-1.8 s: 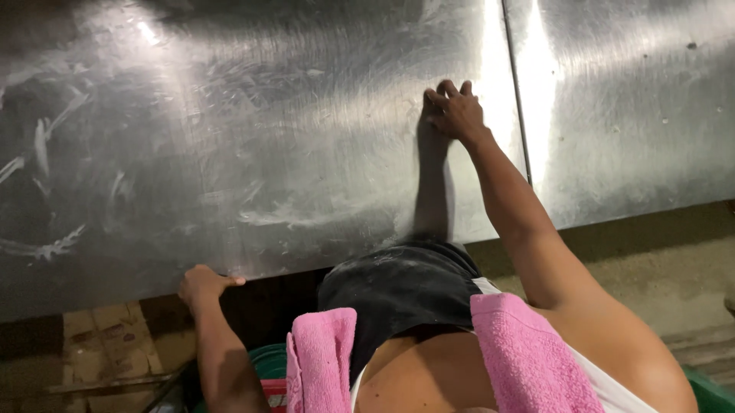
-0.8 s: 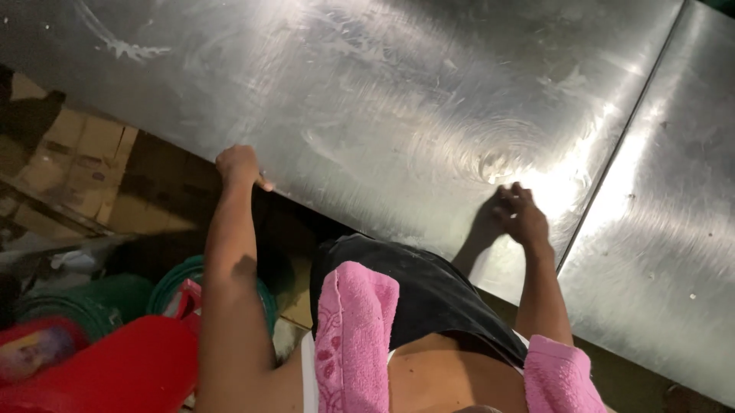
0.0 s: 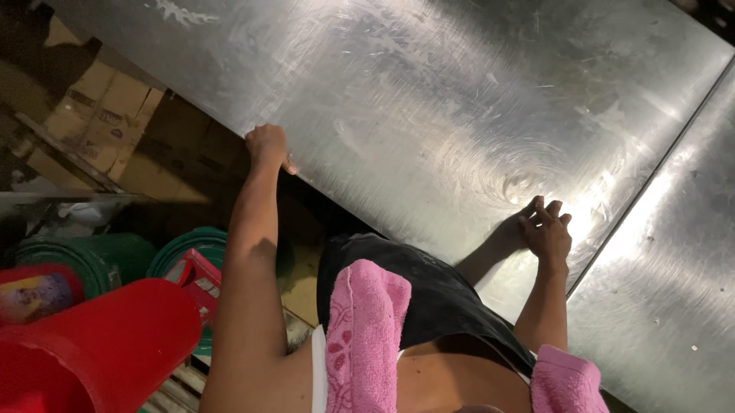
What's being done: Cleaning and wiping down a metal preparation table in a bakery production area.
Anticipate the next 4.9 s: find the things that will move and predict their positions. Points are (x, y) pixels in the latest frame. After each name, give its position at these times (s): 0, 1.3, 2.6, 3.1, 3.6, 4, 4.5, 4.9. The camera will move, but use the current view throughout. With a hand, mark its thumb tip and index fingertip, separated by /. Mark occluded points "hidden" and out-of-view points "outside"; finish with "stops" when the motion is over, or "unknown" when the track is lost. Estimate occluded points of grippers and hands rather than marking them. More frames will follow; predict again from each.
left hand: (295, 173)/(272, 157) (299, 177)/(276, 149) (453, 207)/(482, 180) (533, 137)/(558, 115) (507, 142)/(520, 114) (449, 191)/(468, 167) (443, 203)/(462, 181) (455, 204)/(460, 182)
right hand: (519, 220)/(537, 198) (528, 221)/(546, 201) (468, 228)/(483, 200) (566, 153)/(585, 131) (509, 144)/(538, 123) (474, 223)/(499, 201) (524, 228)/(558, 207) (483, 222)/(498, 193)

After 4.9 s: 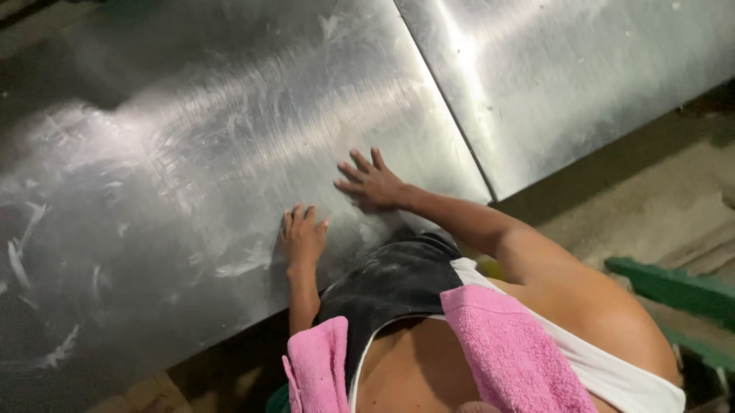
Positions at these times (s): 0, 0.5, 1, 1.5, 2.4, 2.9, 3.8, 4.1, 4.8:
left hand: (326, 224)/(311, 207) (306, 259)/(278, 258) (311, 242)/(287, 235) (253, 269)/(235, 254) (226, 295)/(212, 275) (173, 322)/(158, 308) (60, 341)/(53, 321) (88, 368)/(84, 346) outside
right hand: (357, 205)/(336, 181) (393, 132)/(369, 102) (364, 196)/(345, 172) (321, 183)/(323, 146) (317, 188)/(323, 158) (242, 298)/(217, 277) (159, 334)/(130, 317) (213, 263)/(205, 238) (59, 345)/(59, 316)

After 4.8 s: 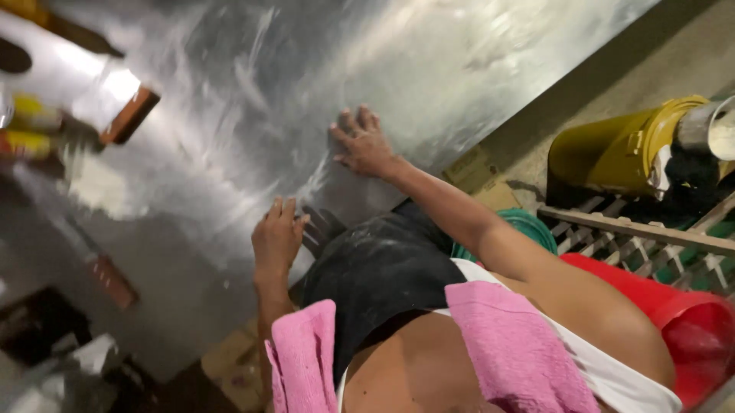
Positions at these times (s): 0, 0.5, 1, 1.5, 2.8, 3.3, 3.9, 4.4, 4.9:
left hand: (307, 218)/(292, 199) (247, 256)/(225, 241) (221, 276)/(200, 267) (193, 284)/(173, 278) (258, 240)/(240, 222) (330, 221)/(322, 197) (369, 194)/(354, 175) (382, 175)/(361, 162) (412, 149)/(392, 131)
right hand: (335, 159)/(331, 126) (311, 138)/(311, 115) (176, 191)/(141, 172) (165, 219)/(135, 199) (357, 142)/(351, 105) (356, 211)/(333, 189) (412, 108)/(424, 72) (471, 122)/(449, 89) (449, 2)/outside

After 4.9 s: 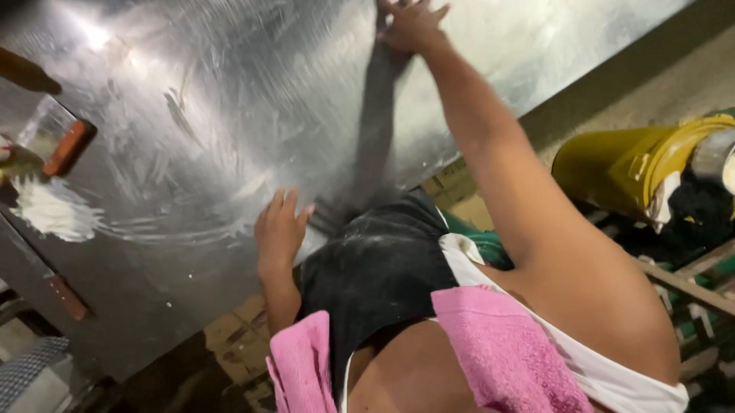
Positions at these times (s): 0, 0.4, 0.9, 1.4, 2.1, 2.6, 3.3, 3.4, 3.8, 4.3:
left hand: (311, 209)/(293, 189) (347, 201)/(337, 169) (383, 174)/(363, 148) (507, 70)/(488, 48) (489, 74)/(459, 66) (513, 78)/(492, 57) (578, 17)/outside (608, 3)/outside (550, 113)/(528, 120) (543, 179)/(537, 177)
right hand: (379, 39)/(383, 5) (380, 186)/(366, 155) (453, 46)/outside (561, 62)/(550, 17) outside (580, 29)/outside outside outside outside outside

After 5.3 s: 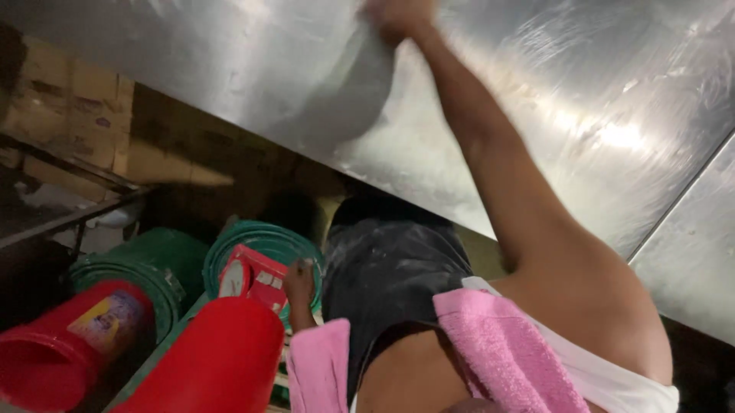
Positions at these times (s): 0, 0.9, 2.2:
left hand: (310, 261)/(299, 257) (263, 228)/(259, 228) (129, 158)/(132, 165)
right hand: (320, 59)/(307, 14) outside outside

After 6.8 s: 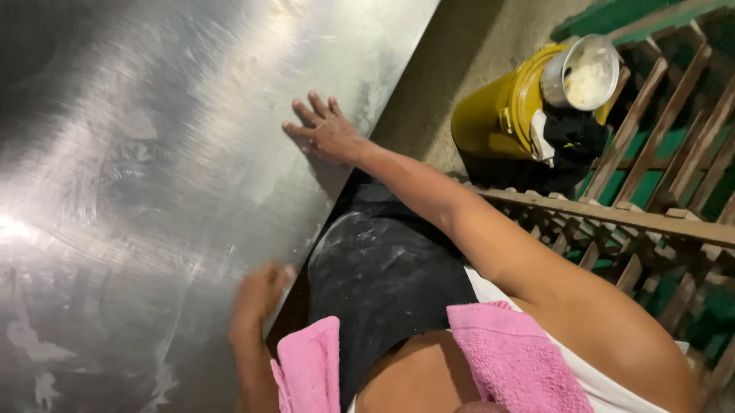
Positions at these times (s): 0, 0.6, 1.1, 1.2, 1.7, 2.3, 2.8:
left hand: (284, 258)/(268, 253) (335, 128)/(316, 113) (343, 62)/(319, 61) (344, 56)/(320, 59) (343, 45)/(318, 49) (347, 105)/(324, 96) (334, 184)/(313, 170)
right hand: (305, 151)/(285, 124) (358, 70)/(335, 25) outside outside outside outside (367, 53)/(360, 18)

